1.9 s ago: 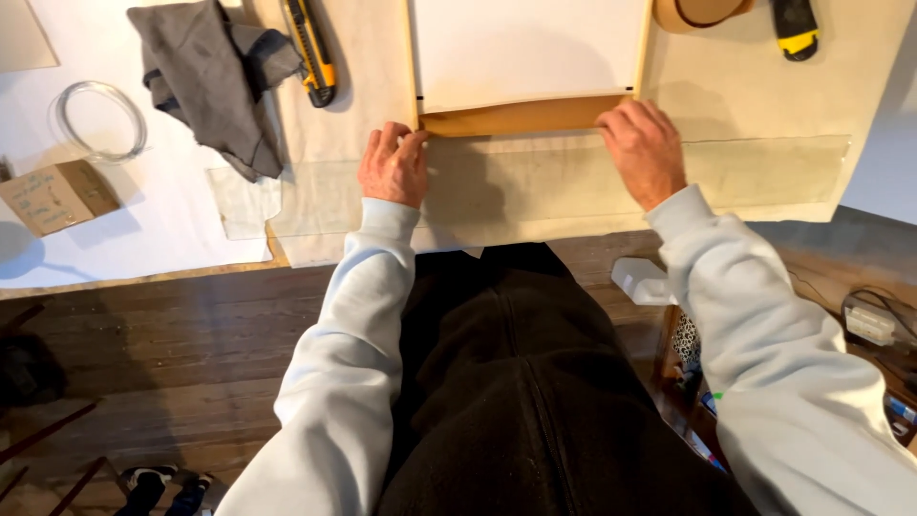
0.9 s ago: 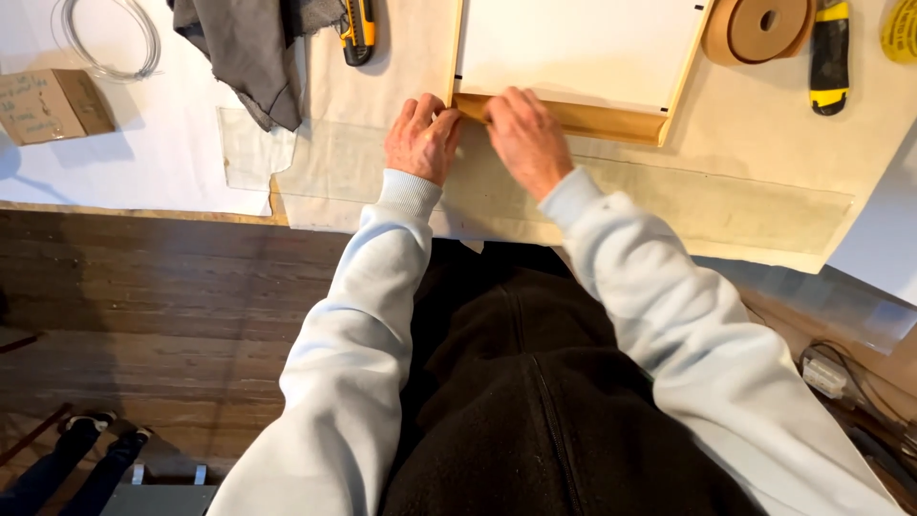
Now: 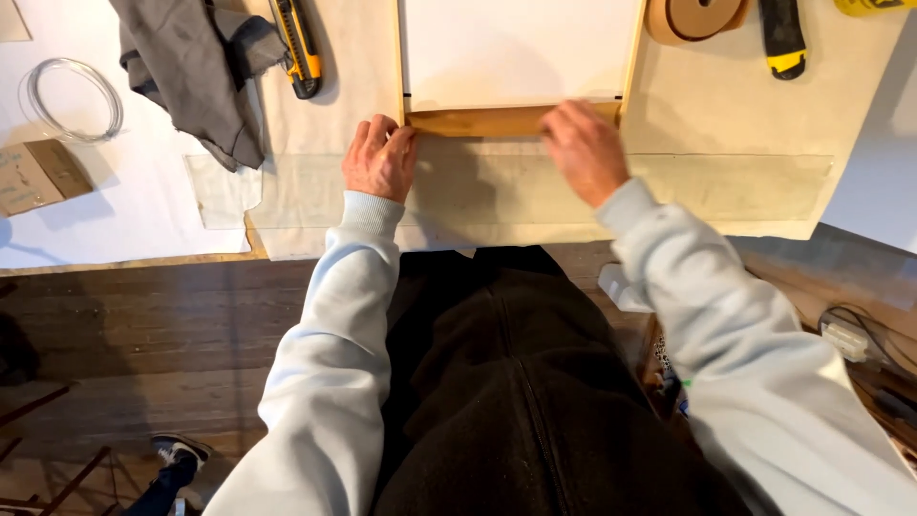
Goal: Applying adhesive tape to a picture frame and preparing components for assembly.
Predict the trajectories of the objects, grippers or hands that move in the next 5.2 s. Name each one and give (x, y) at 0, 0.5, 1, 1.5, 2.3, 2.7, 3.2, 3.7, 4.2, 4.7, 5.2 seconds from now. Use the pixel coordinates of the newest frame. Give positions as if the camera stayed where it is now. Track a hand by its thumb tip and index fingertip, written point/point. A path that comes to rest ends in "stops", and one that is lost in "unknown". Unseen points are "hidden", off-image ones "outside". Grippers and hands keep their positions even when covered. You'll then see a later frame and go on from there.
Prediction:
grey cloth: (198, 72) (198, 72) (198, 72) (198, 72) (198, 72) (198, 72) (198, 72) (198, 72) (198, 72) (198, 72) (195, 50)
strip of brown tape: (509, 122) (507, 120) (509, 120) (508, 120) (504, 120) (507, 119) (513, 118) (510, 117) (514, 116) (506, 126) (475, 129)
left hand: (412, 142)/(410, 134) (412, 140)/(409, 134) (413, 141)/(412, 133) (409, 137)/(407, 135) (411, 138)/(385, 143) (411, 142)/(400, 128) (409, 141)/(404, 134) (460, 139)/(468, 126) (467, 140)/(474, 122) (406, 146)/(395, 117) (163, 45)/(127, 22)
right hand: (545, 138)/(546, 131) (591, 141)/(592, 130) (443, 127)/(440, 127) (587, 138)/(592, 131) (435, 140)/(426, 127) (435, 147)/(423, 127) (601, 139)/(608, 131) (538, 139)/(542, 129) (506, 128)/(496, 123) (585, 139)/(590, 126) (483, 127)/(489, 109)

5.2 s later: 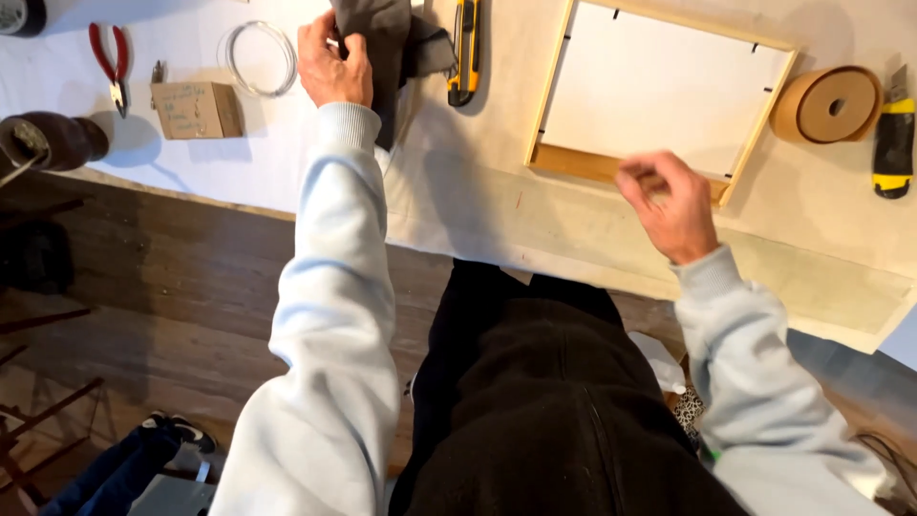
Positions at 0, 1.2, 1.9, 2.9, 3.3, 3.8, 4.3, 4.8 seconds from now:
grey cloth: (387, 50) (792, 208) (642, 99) (596, 70) (675, 91) (734, 106) (604, 78) (637, 83)
left hand: (354, 39)/(334, 14) (704, 196)/(705, 176) (621, 228)/(603, 184) (600, 210)/(589, 179) (599, 214)/(587, 175) (597, 217)/(583, 175) (623, 231)/(588, 179) (622, 233)/(588, 181)
right hand: (620, 175)/(626, 161) (859, 177)/(824, 167) (626, 177)/(605, 174) (564, 151)/(542, 152) (674, 174)/(646, 178) (743, 187)/(716, 194) (565, 154)/(553, 153) (582, 168)/(567, 163)

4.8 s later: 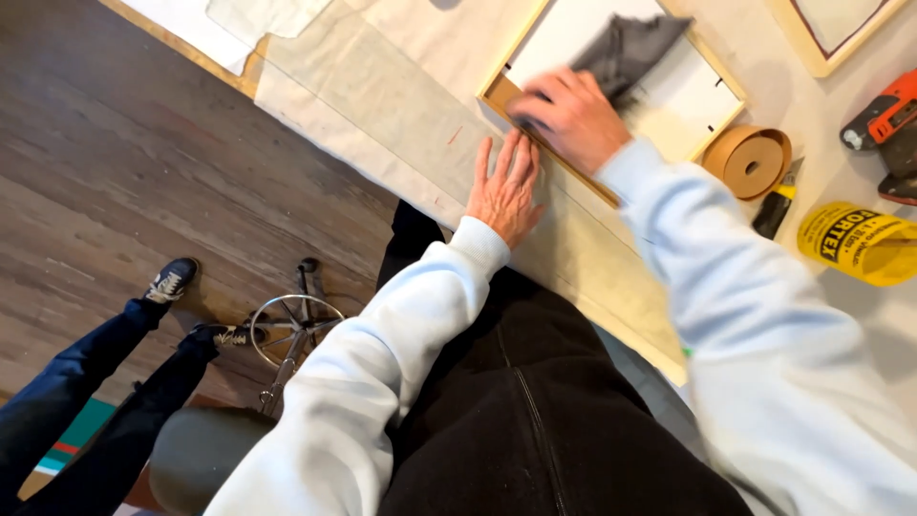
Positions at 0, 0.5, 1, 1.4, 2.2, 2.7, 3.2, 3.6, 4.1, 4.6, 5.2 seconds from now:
wooden picture frame: (613, 82) (613, 82) (613, 82) (613, 82) (613, 82) (613, 82) (613, 82) (613, 82) (618, 100) (772, 8) (607, 84)
grey cloth: (619, 60) (619, 106) (648, 164) (684, 198) (670, 149) (682, 113) outside outside stops
strip of brown tape: (556, 151) (556, 151) (556, 151) (556, 151) (556, 151) (556, 151) (556, 151) (556, 151) (556, 151) outside (672, 42)
left hand: (541, 211)/(532, 145) (471, 123)/(492, 69) (470, 128)/(483, 70) (480, 140)/(492, 69) (478, 122)/(487, 71) (464, 128)/(463, 65) (512, 180)/(522, 171) (564, 168)/(549, 151) (564, 177)/(546, 161) outside (630, 53)/(659, 21)
right hand: (534, 126)/(522, 112) (531, 144)/(530, 130) (548, 166)/(550, 155) (665, 211)/(667, 195) (565, 157)/(563, 143) (563, 136)/(556, 123) outside (642, 45)/(670, 34) (623, 29)/(650, 16) (714, 136)/(775, 90) (565, 190)/(546, 169)

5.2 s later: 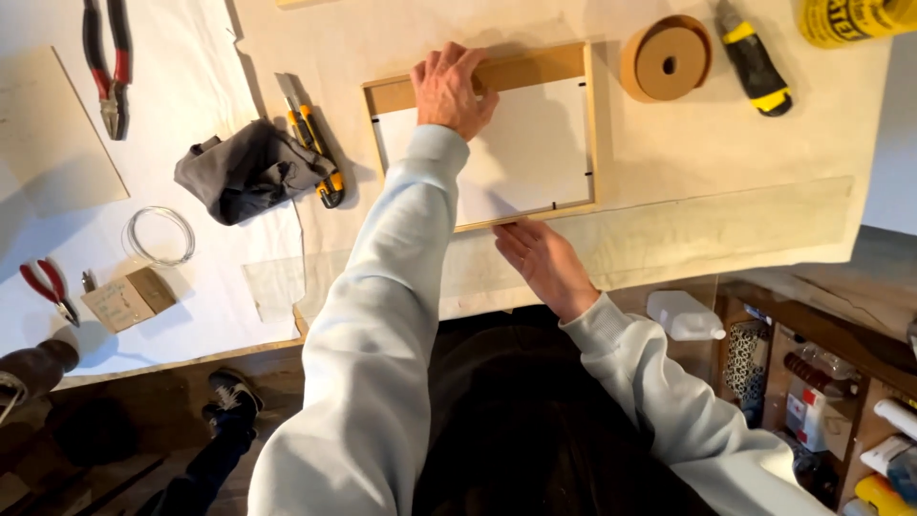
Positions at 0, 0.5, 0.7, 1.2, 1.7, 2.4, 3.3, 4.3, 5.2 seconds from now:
roll of brown tape: (666, 60) (666, 60) (666, 60) (684, 70) (679, 119) (528, 209) (500, 197) (499, 197) (685, 168)
left hand: (488, 91)/(484, 54) (474, 135)/(443, 86) (474, 152)/(430, 102) (660, 114)/(677, 7) (684, 143)/(635, 91) (469, 202)/(470, 195) (431, 234)/(421, 215) stops
right hand: (531, 222)/(507, 218) (532, 246)/(520, 232) (572, 241)/(563, 223) (672, 217)/(661, 198) (655, 176)/(702, 114) (511, 240)/(512, 196) (492, 223)/(490, 183) (493, 222)/(490, 184) (679, 186)/(689, 150)

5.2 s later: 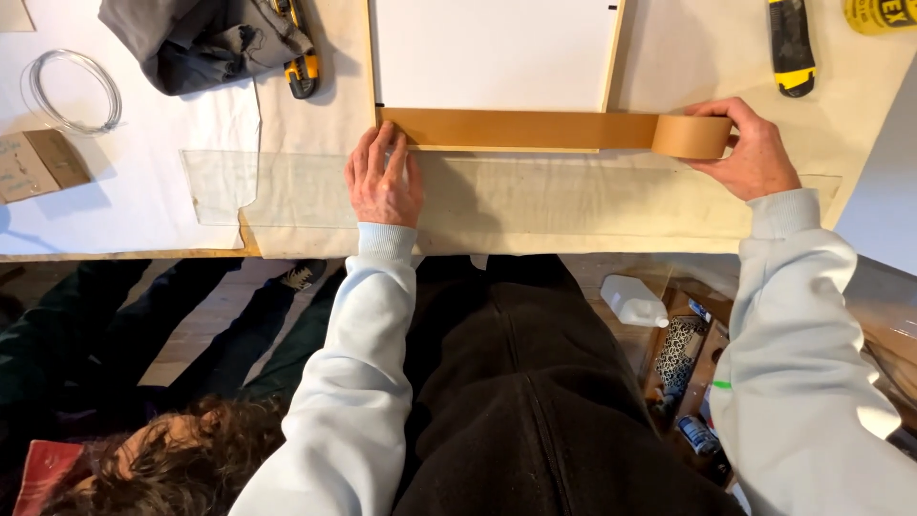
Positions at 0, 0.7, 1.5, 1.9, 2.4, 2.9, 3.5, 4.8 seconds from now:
roll of brown tape: (691, 138) (705, 138) (705, 138) (705, 138) (705, 138) (705, 138) (705, 138) (714, 75)
left hand: (407, 156)/(401, 133) (410, 147)/(402, 135) (407, 142)/(402, 135) (407, 142)/(403, 137) (408, 143)/(401, 137) (408, 136)/(400, 137) (410, 132)/(401, 136) (678, 216)/(676, 200)
right hand: (680, 156)/(700, 118) (597, 144)/(600, 137) (598, 139)/(603, 123) (600, 124)/(610, 126) (596, 146)/(605, 127) (597, 146)/(602, 114) (600, 129)/(612, 135) (715, 69)/(716, 32)

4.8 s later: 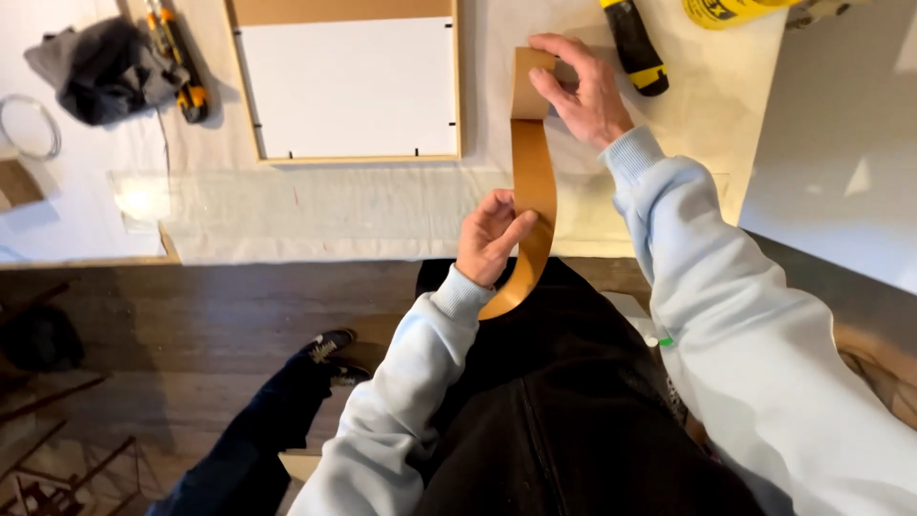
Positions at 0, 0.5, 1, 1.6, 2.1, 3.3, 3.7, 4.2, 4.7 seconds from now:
roll of brown tape: (533, 83) (541, 48) stops
left hand: (528, 219)/(527, 204) (533, 151)/(530, 131) (530, 106)/(518, 80) (531, 84)/(520, 70) (522, 81)/(521, 78) (530, 97)/(531, 91) (541, 105)/(537, 96) (537, 113)/(535, 99) (514, 118)/(511, 112)
right hand: (537, 77)/(537, 44) (548, 150)/(554, 109) (551, 97)/(554, 76) (551, 74)/(557, 54) (552, 91)/(553, 78) (587, 87)/(587, 78) (556, 106)/(556, 93) (558, 102)/(559, 93) (617, 62)/(646, 21)

